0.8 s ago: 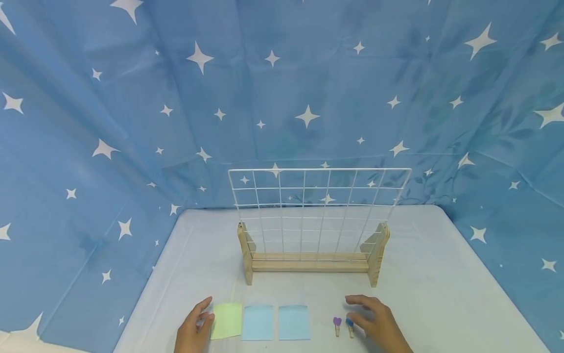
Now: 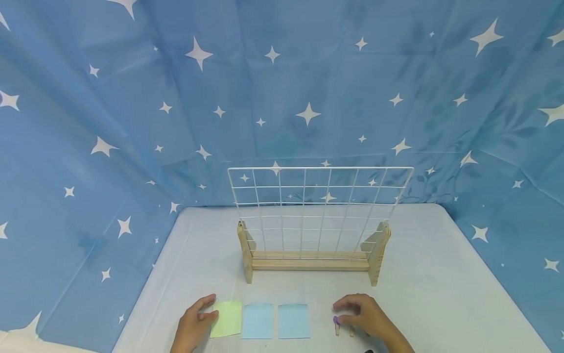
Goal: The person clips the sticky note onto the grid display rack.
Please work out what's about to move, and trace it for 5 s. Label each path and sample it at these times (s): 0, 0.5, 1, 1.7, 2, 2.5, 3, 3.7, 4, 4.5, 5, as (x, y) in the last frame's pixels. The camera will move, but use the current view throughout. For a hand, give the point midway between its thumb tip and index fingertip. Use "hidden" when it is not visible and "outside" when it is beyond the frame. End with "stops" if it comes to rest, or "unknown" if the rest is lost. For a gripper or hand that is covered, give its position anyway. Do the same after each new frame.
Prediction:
green sticky note: (227, 319) (228, 320) (226, 322) (227, 312) (227, 308) (229, 304) (232, 298) (232, 286) (234, 282) (236, 276) (237, 272)
purple heart clothespin: (337, 325) (337, 323) (339, 321) (344, 301) (345, 296) (344, 290) (343, 283) (341, 271) (341, 263) (335, 256) (332, 250)
left hand: (219, 306) (222, 310) (218, 309) (216, 303) (216, 300) (218, 290) (220, 286) (218, 275) (221, 272) (224, 265) (225, 258)
right hand: (339, 315) (339, 320) (343, 319) (348, 299) (349, 296) (348, 287) (347, 282) (344, 270) (344, 262) (339, 255) (336, 248)

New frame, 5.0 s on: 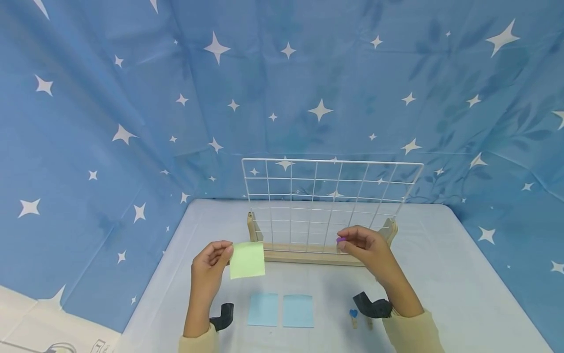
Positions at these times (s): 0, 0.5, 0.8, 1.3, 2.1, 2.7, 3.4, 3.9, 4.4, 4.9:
green sticky note: (247, 260) (255, 252) (259, 247) (262, 241) (268, 233) (272, 227) (274, 221) (279, 215) (279, 209) (279, 203)
purple heart clothespin: (339, 243) (337, 239) (334, 236) (330, 230) (322, 221) (318, 216) (316, 212) (313, 208) (309, 203) (305, 200)
left hand: (236, 247) (243, 238) (247, 233) (252, 227) (257, 218) (261, 212) (264, 207) (269, 202) (268, 195) (268, 189)
right hand: (344, 242) (341, 238) (338, 235) (334, 230) (327, 220) (323, 216) (321, 210) (317, 206) (313, 202) (310, 198)

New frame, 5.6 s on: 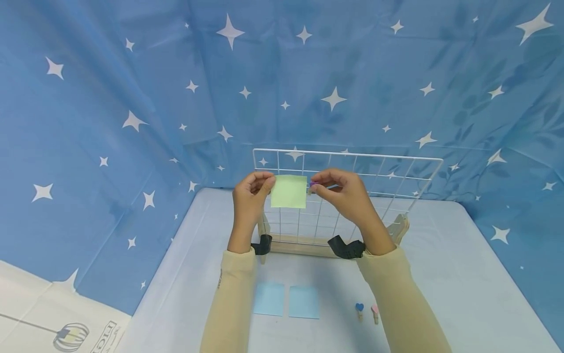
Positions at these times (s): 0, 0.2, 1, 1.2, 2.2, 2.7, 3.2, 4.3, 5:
purple heart clothespin: (312, 186) (311, 185) (303, 176) (303, 175) (297, 168) stops
left hand: (278, 176) (278, 175) (279, 173) (279, 173) (279, 171) (279, 171) (281, 170) (273, 175) (271, 189)
right hand: (315, 185) (314, 184) (310, 175) (310, 174) (303, 166) (296, 165) (296, 163) (308, 169) (318, 188)

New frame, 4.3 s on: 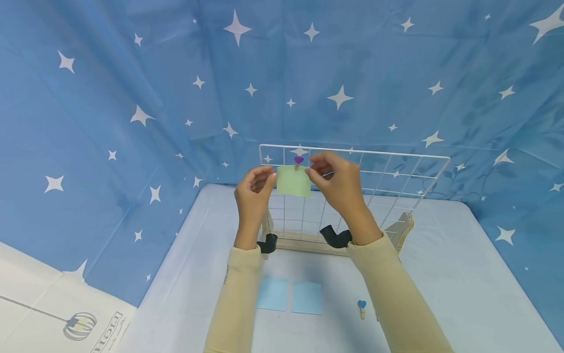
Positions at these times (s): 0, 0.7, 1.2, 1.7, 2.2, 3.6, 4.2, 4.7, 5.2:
left hand: (278, 171) (276, 185) (277, 196) (277, 207) (275, 215) (275, 240) (273, 250) (272, 258) (269, 264)
right hand: (313, 166) (322, 184) (330, 195) (339, 206) (345, 214) (347, 241) (352, 251) (355, 259) (360, 267)

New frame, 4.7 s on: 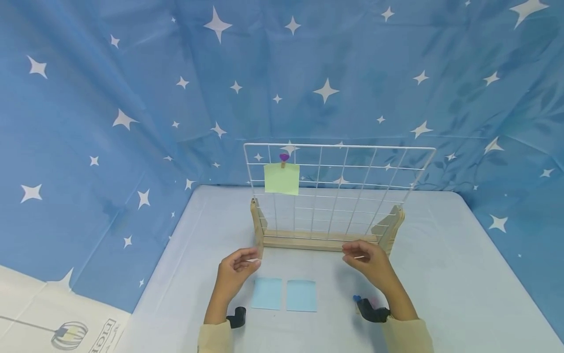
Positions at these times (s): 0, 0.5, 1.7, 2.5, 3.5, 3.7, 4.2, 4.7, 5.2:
light blue sticky note: (267, 293) (267, 293) (267, 293) (269, 292) (264, 290) (265, 287) (267, 283) (269, 276) (272, 272)
blue heart clothespin: (357, 303) (357, 303) (357, 303) (357, 301) (360, 287) (362, 280) (365, 271) (367, 265) (366, 260)
left hand: (263, 258) (262, 264) (261, 273) (261, 279) (256, 274) (256, 273) (258, 272) (259, 264) (261, 260)
right hand: (347, 254) (353, 263) (360, 284) (362, 299) (367, 286) (368, 279) (371, 270) (373, 263) (372, 259)

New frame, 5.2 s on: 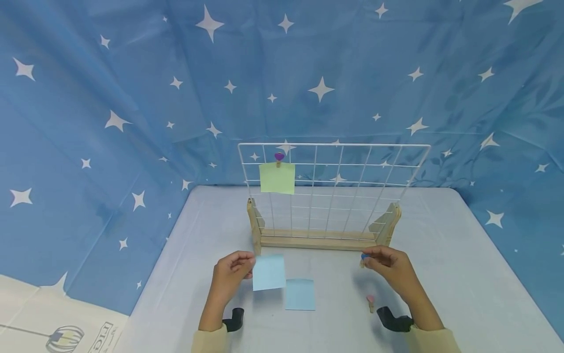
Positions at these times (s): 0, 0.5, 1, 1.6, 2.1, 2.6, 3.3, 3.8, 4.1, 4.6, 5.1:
light blue sticky note: (269, 273) (274, 269) (281, 263) (285, 256) (287, 250) (293, 245) (298, 234) (301, 227) (301, 221) (303, 213) (311, 205)
blue heart clothespin: (363, 259) (362, 254) (361, 246) (360, 240) (361, 235) (360, 228) (357, 221) (354, 214) (352, 212) (352, 206) (352, 200)
left hand: (259, 261) (263, 256) (271, 251) (274, 243) (276, 236) (282, 230) (287, 220) (289, 212) (291, 207) (292, 198) (300, 189)
right hand: (370, 257) (368, 252) (367, 244) (367, 237) (367, 233) (367, 226) (364, 219) (361, 211) (359, 209) (359, 204) (359, 198)

